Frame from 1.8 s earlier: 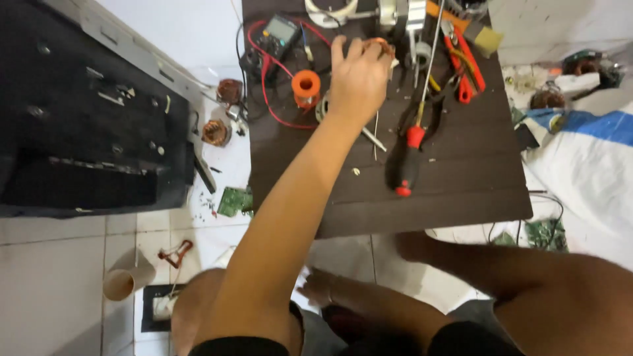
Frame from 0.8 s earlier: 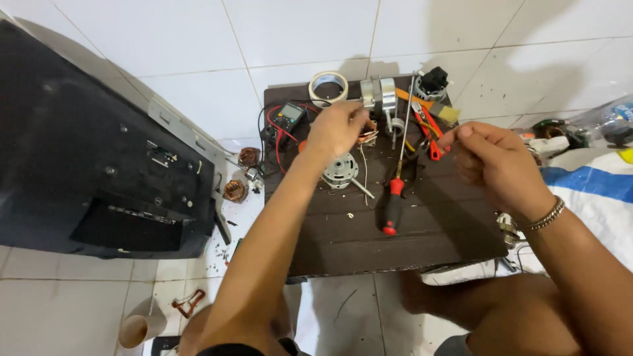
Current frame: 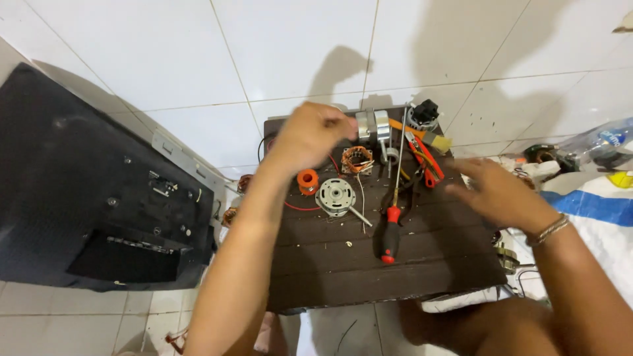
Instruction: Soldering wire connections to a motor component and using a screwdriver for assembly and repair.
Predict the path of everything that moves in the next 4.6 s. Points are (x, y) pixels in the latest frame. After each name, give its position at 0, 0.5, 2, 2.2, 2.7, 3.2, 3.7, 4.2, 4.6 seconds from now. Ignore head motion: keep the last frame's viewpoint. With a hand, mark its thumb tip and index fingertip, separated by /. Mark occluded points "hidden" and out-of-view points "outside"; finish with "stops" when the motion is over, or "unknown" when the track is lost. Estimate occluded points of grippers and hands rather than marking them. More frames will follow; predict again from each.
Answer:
left hand: (354, 125)/(356, 136) (377, 130)/(379, 141) (365, 167)/(362, 162) (364, 167)/(360, 164) (366, 163)/(360, 165) (365, 165)/(361, 163) (366, 161)/(361, 163) (366, 161)/(361, 162) (363, 160)/(356, 162)
right hand: (445, 190)/(443, 165) (396, 144)/(388, 140) (371, 162)/(375, 162) (371, 162)/(374, 161) (373, 161)/(372, 158) (370, 160)/(369, 157) (375, 163)/(371, 154) (372, 163)/(369, 157) (371, 162)/(367, 160)

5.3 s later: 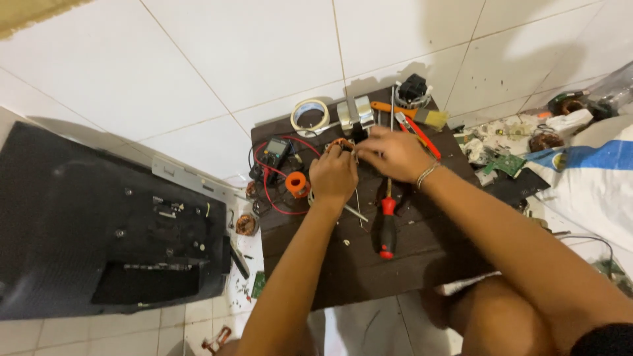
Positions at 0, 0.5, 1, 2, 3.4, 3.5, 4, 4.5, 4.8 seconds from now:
left hand: (352, 156)/(346, 160) (353, 159)/(348, 159) (351, 158)/(348, 159) (352, 158)/(349, 158) (356, 159)/(349, 154) (354, 155)/(347, 147) (355, 145)/(352, 148) (355, 144)/(350, 151) (342, 150)/(340, 148)
right hand: (361, 154)/(359, 151) (376, 156)/(378, 155) (372, 154)/(381, 155) (366, 148)/(372, 150) (372, 145)/(378, 147) (372, 144)/(378, 146) (371, 144)/(373, 144) (362, 150)/(363, 147) (364, 148)/(364, 143)

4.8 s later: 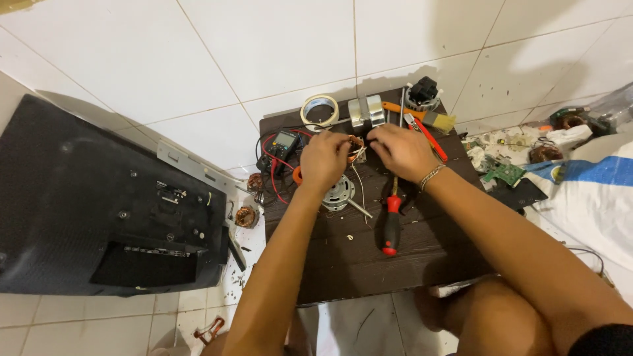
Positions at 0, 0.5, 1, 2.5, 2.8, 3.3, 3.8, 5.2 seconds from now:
left hand: (350, 146)/(347, 143) (356, 155)/(353, 155) (360, 157)/(355, 154) stops
right hand: (372, 144)/(372, 139) (364, 148)/(370, 150) (364, 150)/(367, 147) (375, 142)/(370, 139) (377, 154)/(377, 151) (373, 153)/(375, 154) (374, 152)/(374, 154) (371, 153)/(367, 139)

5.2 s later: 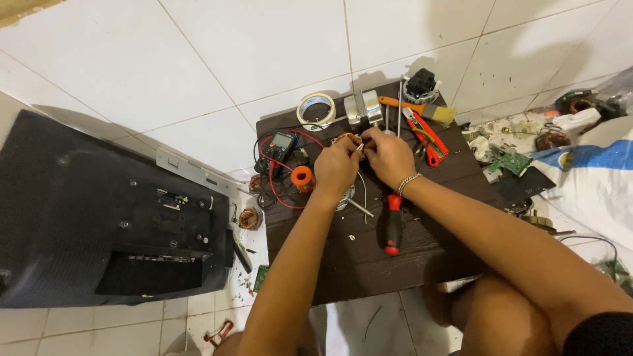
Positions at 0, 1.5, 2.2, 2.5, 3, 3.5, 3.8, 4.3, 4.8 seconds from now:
right hand: (369, 152)/(364, 137) (358, 142)/(360, 144) (365, 146)/(367, 146) (366, 146)/(368, 146) (369, 154)/(363, 139) (376, 153)/(364, 145) (371, 151)/(367, 149) (366, 143)/(367, 152) (363, 141)/(364, 145)

